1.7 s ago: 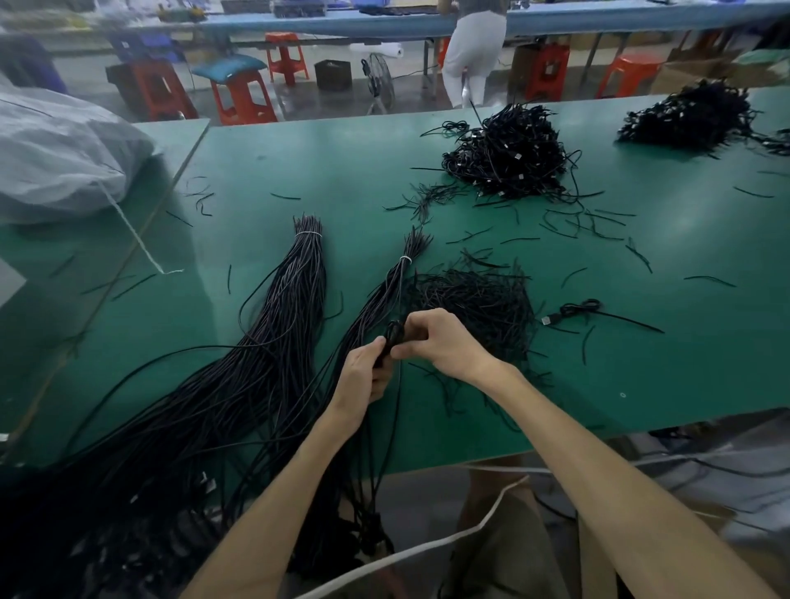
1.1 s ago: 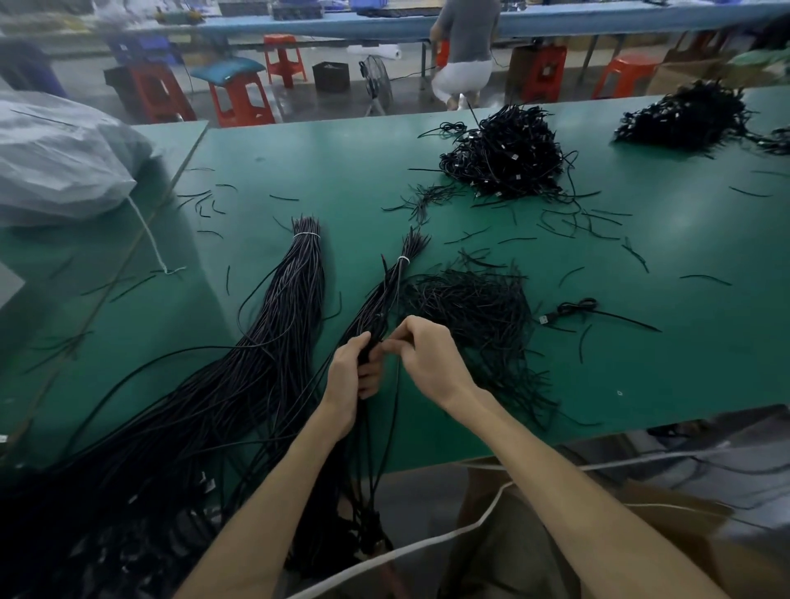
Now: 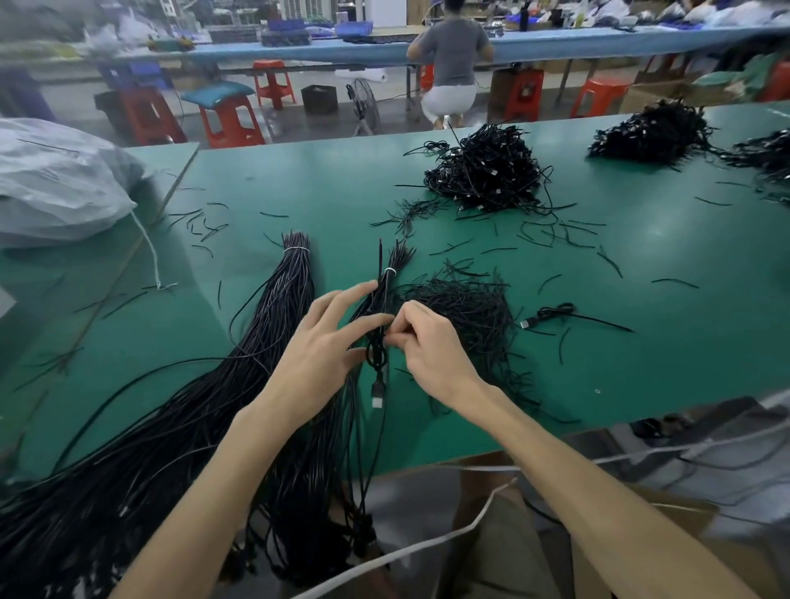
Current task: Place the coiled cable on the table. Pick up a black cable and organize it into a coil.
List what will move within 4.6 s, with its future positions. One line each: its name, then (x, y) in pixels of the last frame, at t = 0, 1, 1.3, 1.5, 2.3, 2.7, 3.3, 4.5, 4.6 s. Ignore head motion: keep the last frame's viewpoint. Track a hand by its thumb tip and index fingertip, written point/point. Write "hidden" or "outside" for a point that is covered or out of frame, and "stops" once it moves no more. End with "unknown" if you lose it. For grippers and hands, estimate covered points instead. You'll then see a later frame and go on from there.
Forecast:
black USB cable: (377, 346) (362, 334) (349, 354) (344, 370) (536, 309) (543, 307) stops
black USB cable: hidden hidden hidden hidden (387, 381) (390, 349) (376, 371) (401, 354) (402, 382)
left hand: (364, 353)/(383, 318) (355, 329)/(364, 323) (361, 317)/(359, 338) (363, 344)/(363, 369) (383, 390)/(371, 398) (387, 310)/(386, 323) (360, 363)/(362, 332) (310, 311)/(330, 299) (308, 306)/(323, 301)
right hand: (396, 335)/(400, 340) (397, 339)/(387, 338) (385, 345)/(372, 348) (391, 341)/(379, 358) (551, 301)/(553, 313) (482, 290)/(481, 299) (372, 351)/(362, 385) (451, 315)/(438, 323) (435, 331)/(421, 341)

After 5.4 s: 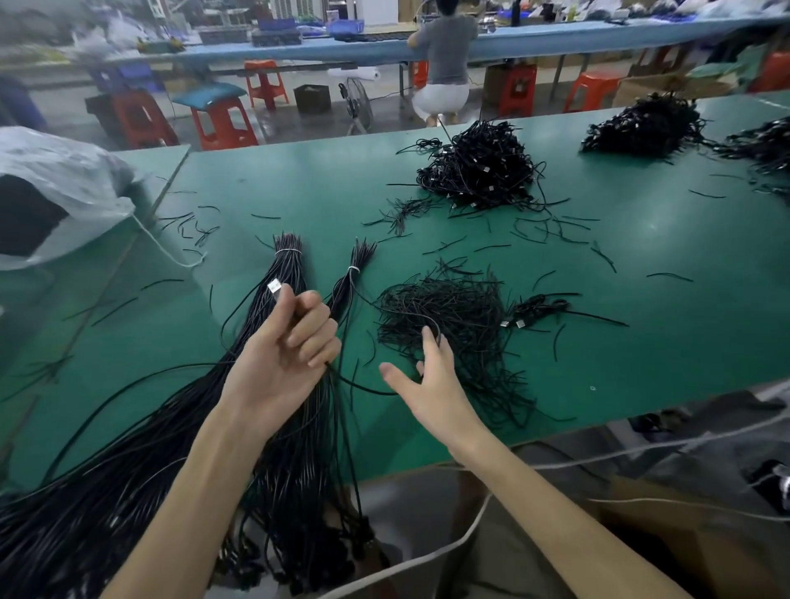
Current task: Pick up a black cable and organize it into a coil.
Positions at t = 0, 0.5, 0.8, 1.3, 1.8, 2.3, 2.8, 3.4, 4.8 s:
black USB cable: (364, 388) (346, 380) (355, 366) (347, 352) (324, 381) (357, 372) (316, 354) (313, 354) (323, 367)
left hand: (293, 286)/(314, 305) (313, 315)/(319, 343) (363, 376)/(385, 378) (353, 337)/(385, 324) (294, 316)/(317, 331) (364, 380)/(381, 398) (303, 316)/(335, 310) (316, 362)/(338, 373) (317, 334)/(345, 357)
right hand: (379, 360)/(427, 319) (376, 385)/(379, 404) (352, 334)/(391, 376) (356, 332)/(359, 387) (333, 395)/(338, 454) (359, 327)/(384, 379) (330, 362)/(348, 404) (324, 331)/(345, 340) (325, 391)/(339, 383)

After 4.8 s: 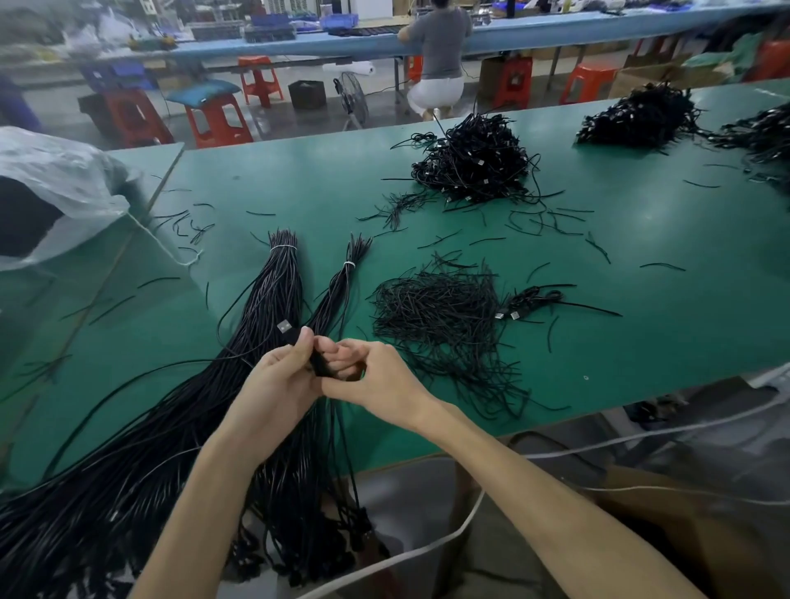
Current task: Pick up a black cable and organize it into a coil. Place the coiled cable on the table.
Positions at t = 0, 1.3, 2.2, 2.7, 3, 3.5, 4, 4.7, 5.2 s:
black USB cable: (317, 361) (354, 375) (372, 373) (356, 340) (343, 325) stops
short black twist tie: hidden hidden hidden hidden hidden hidden (444, 316) (429, 283) (347, 323)
left hand: (311, 328)/(338, 350) (345, 363)/(346, 376) (366, 370)/(355, 393) (344, 336)/(346, 364) (336, 326)/(344, 351) (333, 325)/(342, 352) (333, 326)/(343, 352) (334, 324)/(344, 352) (333, 322)/(352, 348)
right hand: (320, 384)/(333, 376) (375, 371)/(367, 370) (379, 374)/(373, 374) (380, 351)/(380, 307) (431, 322)/(443, 313) (439, 322)/(440, 325) (445, 315)/(446, 321) (434, 284)/(434, 277) (353, 331)/(349, 324)

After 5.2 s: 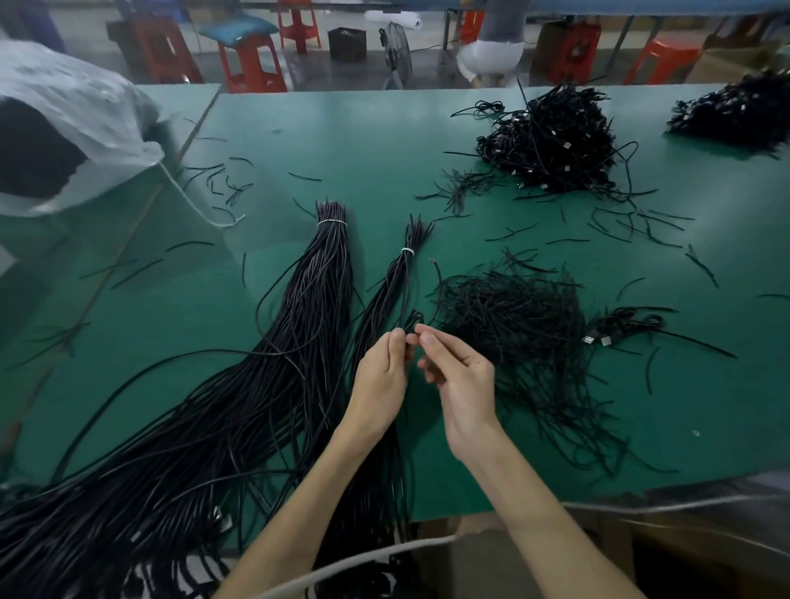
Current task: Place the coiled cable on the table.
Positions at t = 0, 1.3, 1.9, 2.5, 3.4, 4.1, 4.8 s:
black USB cable: (409, 329) (447, 345) (436, 344) (425, 358) (449, 361) (609, 285) (624, 301)
short black twist tie: (417, 331) (429, 359) (430, 358) (429, 354) (453, 361) (606, 287) hidden
left hand: (399, 327)/(417, 359) (430, 334)/(452, 365) (419, 341)/(419, 385) (401, 354)/(438, 305) (443, 363)/(449, 353) (382, 353)/(354, 351) (361, 354)/(358, 345)
right hand: (424, 342)/(418, 333) (430, 364)/(421, 341) (434, 358)/(439, 358) (428, 356)/(436, 366) (460, 362)/(468, 374) (608, 288)/(610, 292) (440, 352)/(437, 328)

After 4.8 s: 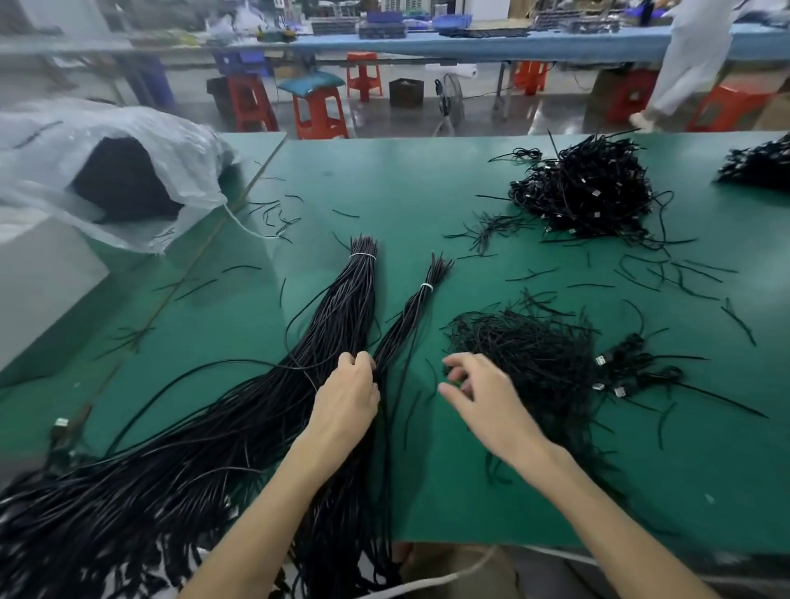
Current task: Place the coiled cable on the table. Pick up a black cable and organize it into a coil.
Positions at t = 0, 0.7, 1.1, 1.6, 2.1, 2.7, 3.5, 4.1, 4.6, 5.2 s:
black USB cable: hidden (408, 367) (429, 349) (404, 359) (433, 336) (427, 358) (416, 393) (389, 445) (399, 392) (391, 399)
left hand: (370, 377)/(368, 369) (379, 381)/(374, 366) (381, 390)/(371, 361) (382, 390)/(386, 366) (402, 407)/(410, 425) (417, 322)/(443, 344) (373, 349)/(412, 345) (354, 357)/(356, 403) (401, 413)/(424, 404) (323, 312)/(332, 332)
right hand: (441, 383)/(440, 360) (397, 383)/(415, 371) (433, 383)/(438, 361) (403, 355)/(389, 350) (469, 311)/(460, 301) (411, 383)/(389, 397) (418, 391)/(395, 394) (397, 441)/(402, 422) (416, 383)/(431, 400) (403, 396)/(432, 437)

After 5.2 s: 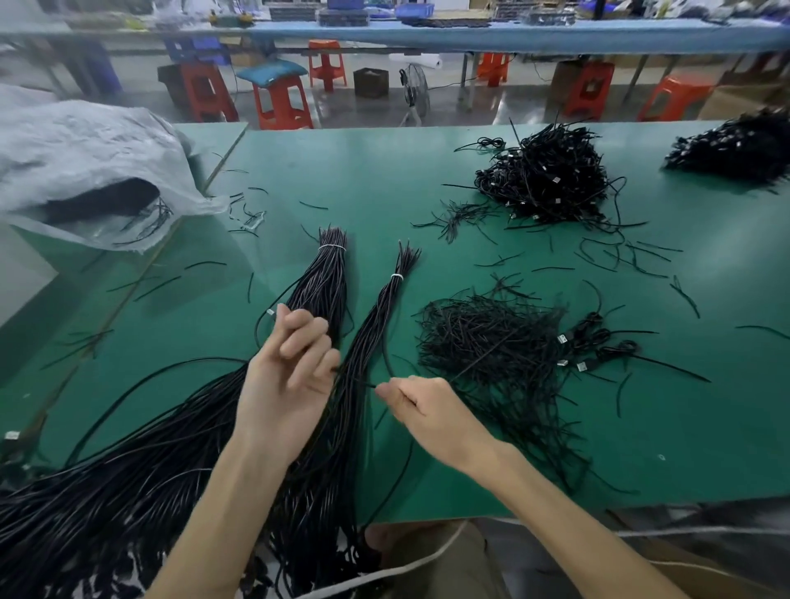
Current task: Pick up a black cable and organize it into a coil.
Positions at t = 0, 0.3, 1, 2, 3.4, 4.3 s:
black USB cable: (365, 385) (391, 380) (369, 409) (362, 373) (384, 408) (371, 377)
left hand: (292, 302)/(303, 321) (398, 412)/(398, 443) (352, 345)/(351, 400) (351, 325)/(370, 358) (380, 405)/(369, 415) (362, 376)/(364, 403)
right hand: (377, 382)/(407, 421) (403, 322)/(443, 364) (419, 320)/(446, 370) (375, 381)/(372, 349) (405, 406)/(391, 408) (481, 344)/(485, 352)

